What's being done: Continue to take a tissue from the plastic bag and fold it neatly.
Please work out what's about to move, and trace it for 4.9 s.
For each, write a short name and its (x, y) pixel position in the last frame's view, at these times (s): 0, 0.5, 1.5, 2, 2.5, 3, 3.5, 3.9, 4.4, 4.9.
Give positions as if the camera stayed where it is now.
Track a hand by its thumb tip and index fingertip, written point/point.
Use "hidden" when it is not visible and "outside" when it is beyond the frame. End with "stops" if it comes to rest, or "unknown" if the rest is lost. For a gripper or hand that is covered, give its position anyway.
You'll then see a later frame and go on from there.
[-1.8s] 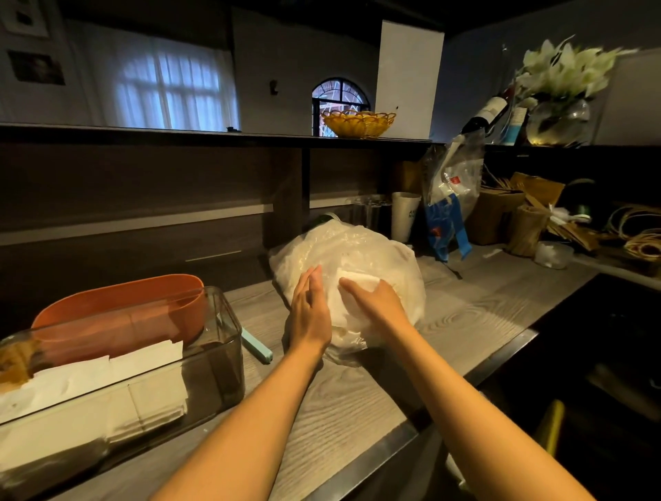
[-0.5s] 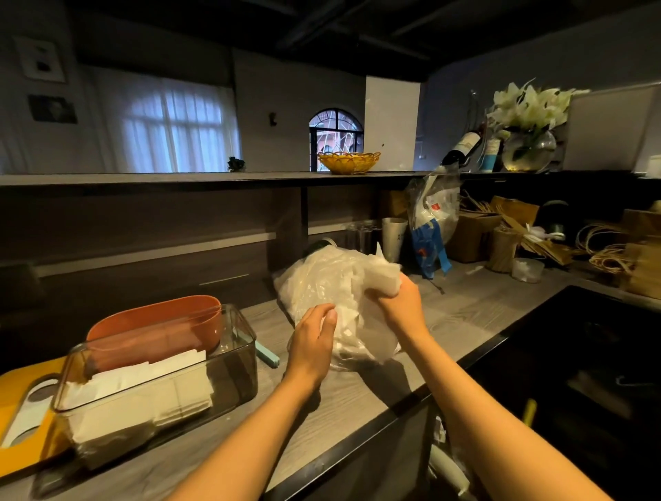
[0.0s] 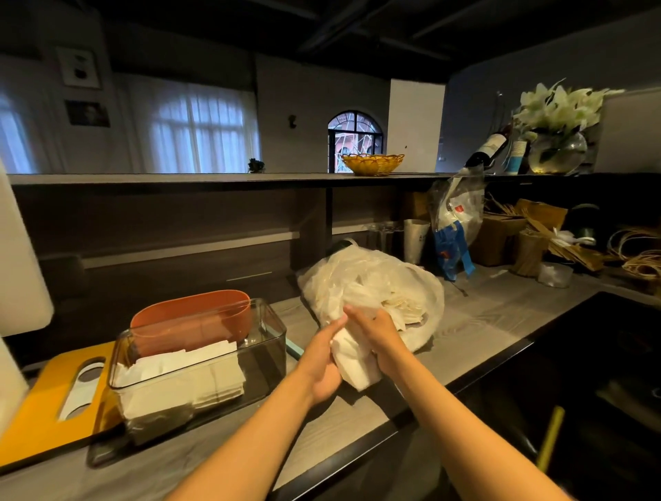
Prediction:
bunch of white tissues: (356, 349) (351, 336) (343, 349) (342, 346) (345, 349) (355, 352) (345, 346) stops
left hand: (345, 316)/(358, 318) (343, 337)/(348, 323) (335, 330)/(343, 329) (338, 337)/(338, 322) (337, 323)/(344, 322) (355, 343)/(353, 317) (339, 338)/(338, 325) (340, 326)/(346, 324) (353, 350)/(345, 322) (350, 349)/(345, 321)
right hand: (344, 302)/(343, 306) (353, 296)/(362, 284) (371, 275)/(374, 268) (368, 305)/(366, 303) (345, 319)/(346, 307) (332, 302)/(341, 308) (364, 234)/(362, 234) (350, 294)/(348, 307) (358, 289)/(356, 290) (357, 291)/(358, 294)

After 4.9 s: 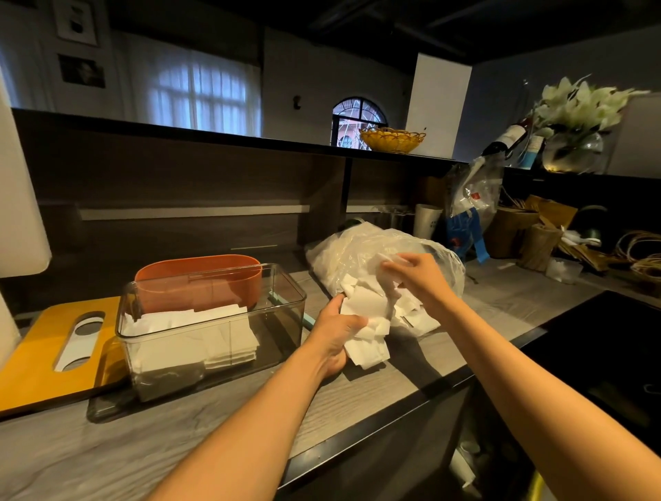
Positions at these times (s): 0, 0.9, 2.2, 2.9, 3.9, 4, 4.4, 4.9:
bunch of white tissues: (366, 322) (366, 320) (367, 321) (359, 321) (372, 309) (374, 309) (368, 321) (378, 327)
left hand: (369, 323)/(364, 294) (368, 306)/(359, 291) (357, 296)/(361, 295) (342, 286)/(363, 294) (358, 293)/(354, 269) (355, 293)/(353, 273) (329, 281)/(355, 284) (354, 282)/(360, 274)
right hand: (381, 263)/(380, 267) (377, 273)/(374, 272) (372, 279)/(373, 279) (362, 288)/(366, 276) (380, 277)/(377, 267) (385, 273)/(383, 263) (367, 303)/(365, 298) (377, 311)/(381, 293)

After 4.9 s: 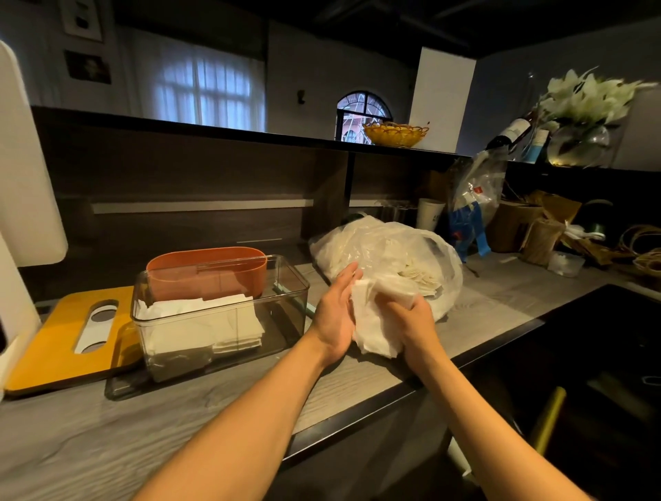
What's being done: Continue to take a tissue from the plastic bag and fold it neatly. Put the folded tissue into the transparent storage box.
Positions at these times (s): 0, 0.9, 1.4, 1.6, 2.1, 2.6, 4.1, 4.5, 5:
bunch of white tissues: (378, 315) (254, 375) (146, 420) (141, 418) (147, 418) (136, 438) (278, 296) (275, 306) (271, 314)
left hand: (355, 272)/(361, 265) (233, 380)/(223, 347) (109, 378)/(123, 368) (80, 373)/(110, 376) (84, 379)/(101, 381) (109, 375)/(113, 421) (260, 300)/(252, 306) (247, 278)/(245, 288) (218, 257)/(222, 293)
right hand: (378, 301)/(381, 284) (270, 391)/(260, 360) (126, 383)/(156, 353) (148, 360)/(156, 375) (165, 363)/(155, 363) (158, 349)/(152, 405) (275, 278)/(271, 268) (267, 263)/(265, 253) (235, 262)/(262, 279)

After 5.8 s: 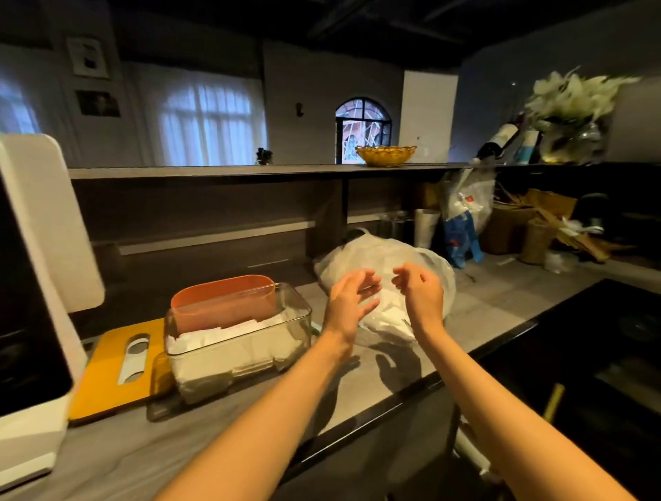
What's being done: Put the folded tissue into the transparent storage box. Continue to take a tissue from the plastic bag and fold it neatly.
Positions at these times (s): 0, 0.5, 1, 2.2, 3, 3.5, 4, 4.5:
bunch of white tissues: hidden hidden (373, 304) (405, 251) (346, 298) (365, 305) (376, 314) (363, 306)
left hand: (361, 273)/(376, 274) (352, 280)/(364, 283) (336, 284)/(347, 283) (363, 289)/(375, 286) (338, 291)/(340, 294) (358, 297)/(356, 297) (385, 306)/(379, 298) (359, 299)/(354, 299)
right hand: (407, 269)/(392, 274) (394, 279)/(391, 295) (358, 296)/(375, 273) (406, 254)/(406, 254) (407, 279)/(394, 286) (407, 284)/(412, 270) (396, 289)/(398, 276) (379, 294)/(380, 291)

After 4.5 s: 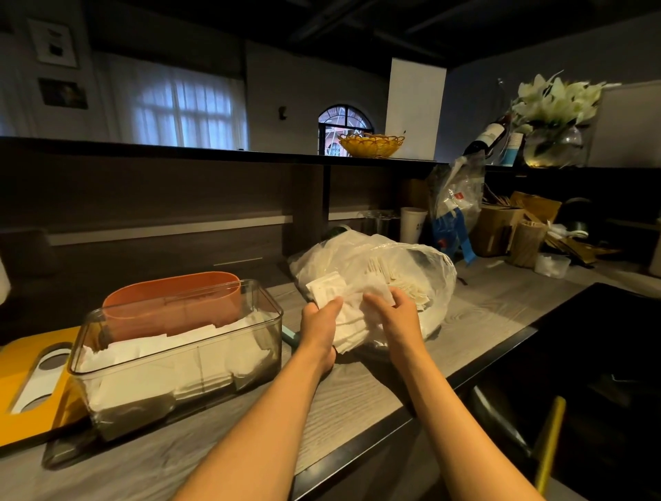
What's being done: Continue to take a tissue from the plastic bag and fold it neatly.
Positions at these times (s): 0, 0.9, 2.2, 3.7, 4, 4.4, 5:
bunch of white tissues: (346, 308) (342, 311) (327, 307) (350, 312) (354, 304) (358, 312) (357, 310)
left hand: (341, 300)/(335, 300) (341, 296)/(340, 296) (320, 299)/(319, 298) (349, 300)/(345, 296) (330, 283)/(357, 286) (354, 293)/(369, 295) (351, 299)/(366, 295)
right hand: (364, 293)/(367, 290) (399, 274)/(391, 272) (356, 311)/(375, 299) (362, 285)/(373, 279) (370, 263)/(371, 262) (353, 275)/(359, 260) (357, 265)/(357, 266)

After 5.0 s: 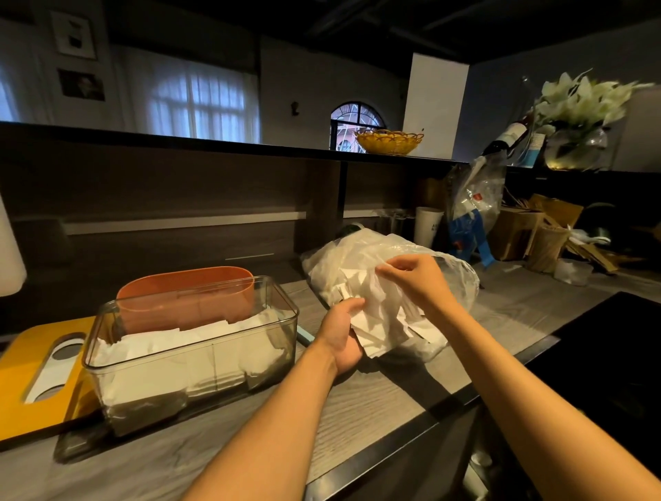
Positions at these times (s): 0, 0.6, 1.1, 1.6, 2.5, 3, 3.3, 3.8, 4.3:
bunch of white tissues: (374, 312) (364, 309) (356, 300) (363, 302) (377, 305) (377, 316) (368, 313) (383, 315) (403, 303)
left hand: (368, 300)/(382, 296) (367, 299)/(368, 295) (352, 290)/(365, 288) (349, 287)/(364, 285) (363, 288)/(373, 287) (366, 292)/(371, 294) (362, 298)/(375, 295) (379, 299)/(374, 287) (390, 284)/(387, 270)
right hand: (375, 266)/(374, 266) (397, 252)/(394, 252) (388, 282)/(389, 271) (394, 299)/(395, 291) (386, 277)/(386, 275) (396, 295)/(390, 294) (462, 284)/(454, 288) (401, 283)/(384, 292) (407, 293)/(400, 290)

